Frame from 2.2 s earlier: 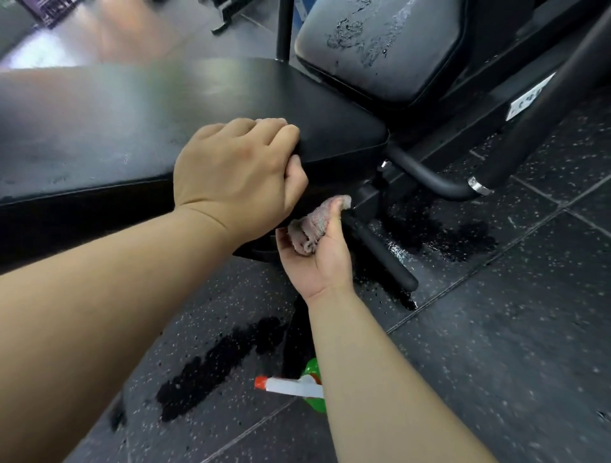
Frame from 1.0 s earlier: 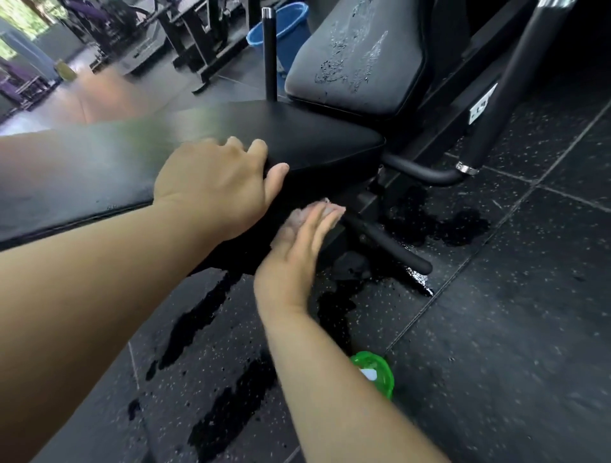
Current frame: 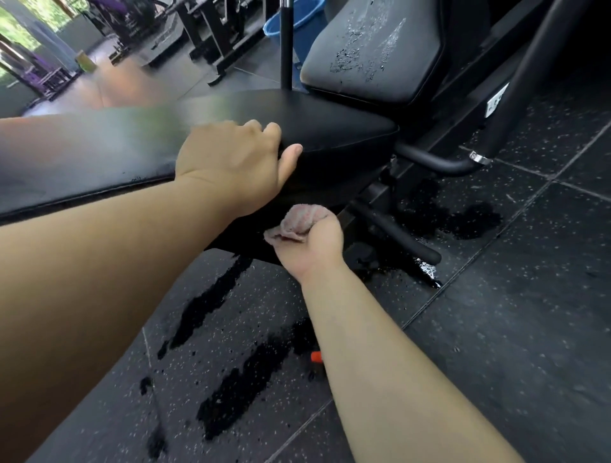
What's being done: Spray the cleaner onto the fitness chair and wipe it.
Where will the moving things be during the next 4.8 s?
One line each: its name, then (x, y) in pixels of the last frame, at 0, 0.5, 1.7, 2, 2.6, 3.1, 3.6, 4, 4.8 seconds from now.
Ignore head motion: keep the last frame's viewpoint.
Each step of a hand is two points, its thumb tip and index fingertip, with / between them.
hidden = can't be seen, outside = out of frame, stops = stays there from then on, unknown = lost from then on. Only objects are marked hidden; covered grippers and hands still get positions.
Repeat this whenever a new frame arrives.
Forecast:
pink striped cloth: (298, 222) (298, 203) (229, 259) (266, 236) (265, 231) (211, 260) (160, 285) (202, 277) (154, 273)
left hand: (297, 143)/(262, 144) (244, 178)/(234, 135) (169, 195)/(166, 138) (165, 195)/(164, 139) (167, 196)/(164, 136) (9, 252)/(30, 167) (126, 325)/(129, 315) (190, 290)/(198, 282) (164, 281)/(154, 252)
right hand: (308, 216)/(300, 217) (275, 204)/(296, 188) (242, 237)/(243, 252) (289, 204)/(279, 241) (267, 225)/(259, 216) (236, 216)/(195, 239) (182, 279)/(184, 261) (221, 249)/(205, 254) (234, 216)/(218, 221)

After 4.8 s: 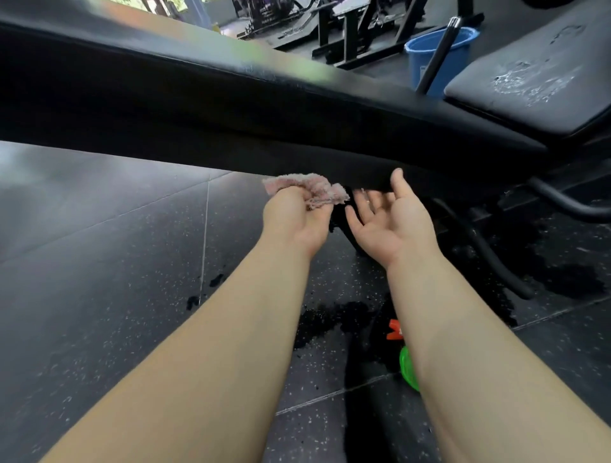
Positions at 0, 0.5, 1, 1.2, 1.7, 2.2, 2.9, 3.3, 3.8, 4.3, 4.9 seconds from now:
pink striped cloth: (307, 188) (246, 190) (231, 203) (270, 221) (256, 206) (255, 164) (247, 160) (187, 153) (109, 148) (26, 140) outside
left hand: (313, 197)/(314, 171) (251, 193)/(247, 179) (240, 213)/(232, 203) (266, 200)/(277, 210) (237, 191)/(250, 208) (277, 162)/(273, 160) (263, 156)/(261, 144) (218, 140)/(214, 130) (146, 126)/(126, 114) (54, 116)/(53, 102) outside
right hand: (389, 168)/(366, 169) (379, 177)/(366, 181) (403, 26)/(393, 36) (273, 50)/(277, 64) (289, 54)/(289, 71) (293, 52)/(289, 70) (295, 56)/(287, 69) (290, 57)/(283, 69) outside/(86, 13) outside outside

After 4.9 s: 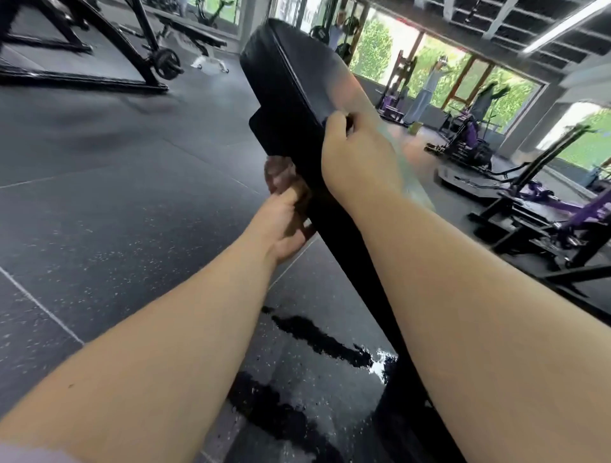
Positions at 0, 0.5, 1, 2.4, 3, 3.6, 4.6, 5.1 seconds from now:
pink striped cloth: (284, 178) (239, 114) (311, 221) outside outside outside outside outside
left hand: (310, 185)/(315, 178) (267, 107)/(288, 106) (332, 232)/(331, 221) outside outside outside outside outside
right hand: (339, 108)/(338, 123) (328, 103)/(334, 121) (332, 123)/(345, 115) outside outside outside outside outside

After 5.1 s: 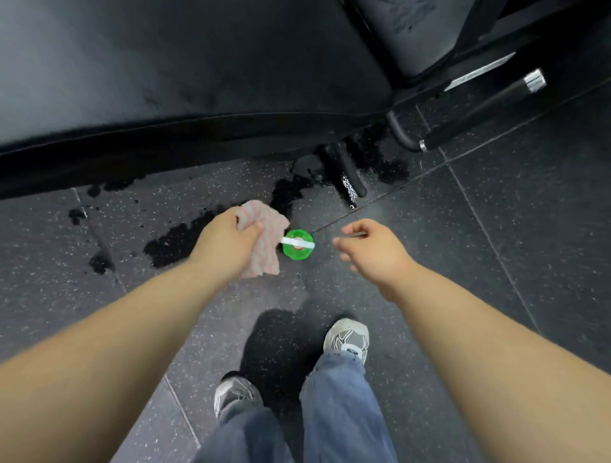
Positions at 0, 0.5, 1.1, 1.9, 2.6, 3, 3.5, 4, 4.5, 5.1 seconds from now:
pink striped cloth: (262, 237) (271, 241) (353, 153) outside outside outside outside (414, 90) (428, 121) (423, 146)
green spray bottle: (298, 244) (295, 244) (365, 168) (437, 40) (415, 100) (401, 71) (421, 121) (415, 178) (388, 194) (398, 199)
left hand: (259, 221)/(264, 220) (275, 232)/(281, 236) (368, 184)/(358, 145) outside outside outside outside (408, 87)/(414, 79) (422, 119)/(428, 117) (420, 139)/(422, 137)
right hand: (333, 239)/(339, 235) (295, 255)/(294, 230) (364, 126)/(360, 154) outside (400, 16)/(394, 28) outside/(374, 0) (394, 53)/(387, 62) (412, 159)/(422, 153) (390, 186)/(389, 177) (428, 186)/(432, 180)

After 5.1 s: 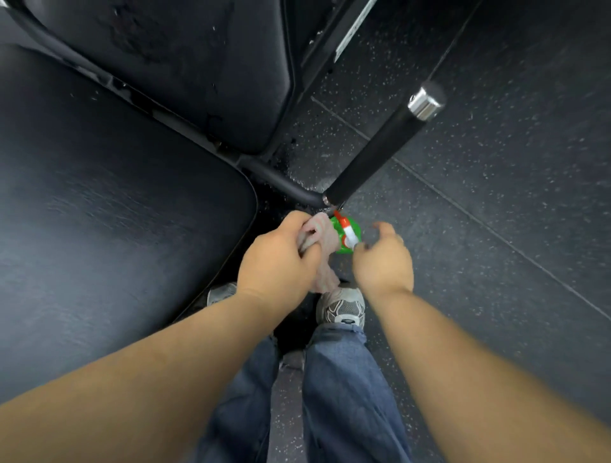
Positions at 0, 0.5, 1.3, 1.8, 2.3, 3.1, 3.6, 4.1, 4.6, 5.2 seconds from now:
pink striped cloth: (321, 246) (130, 117) (98, 92) outside (64, 65) (3, 37) (91, 83) (62, 72) (24, 53) (122, 106)
left hand: (312, 239)/(315, 229) (13, 96)/(49, 91) outside outside outside outside outside outside/(34, 132) outside/(38, 141) (19, 154)/(37, 113)
right hand: (361, 246)/(365, 225) (158, 136)/(157, 134) (118, 117)/(134, 101) outside (85, 95)/(47, 55) (26, 55)/(9, 36) (83, 76)/(65, 57) (93, 87)/(73, 75) (34, 55)/(0, 53) (172, 141)/(101, 76)

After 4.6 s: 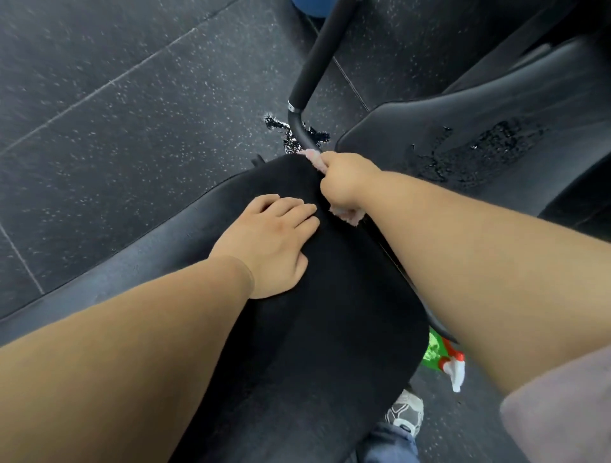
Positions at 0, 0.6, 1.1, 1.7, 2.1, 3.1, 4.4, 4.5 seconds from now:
pink striped cloth: (327, 178) (373, 236) (404, 276) (404, 279) (432, 242) (321, 151) (340, 148) (338, 156)
left hand: (298, 252)/(300, 232) (302, 250)/(311, 216) (305, 251)/(311, 214) (390, 287)/(399, 212) (395, 242)/(404, 235) (350, 172)/(340, 146) (339, 155)/(343, 155) (335, 166)/(330, 166)
right hand: (338, 187)/(305, 167) (404, 279)/(362, 205) (438, 319)/(406, 268) (414, 270)/(400, 274) (442, 234)/(443, 213) (420, 162)/(396, 133) stops

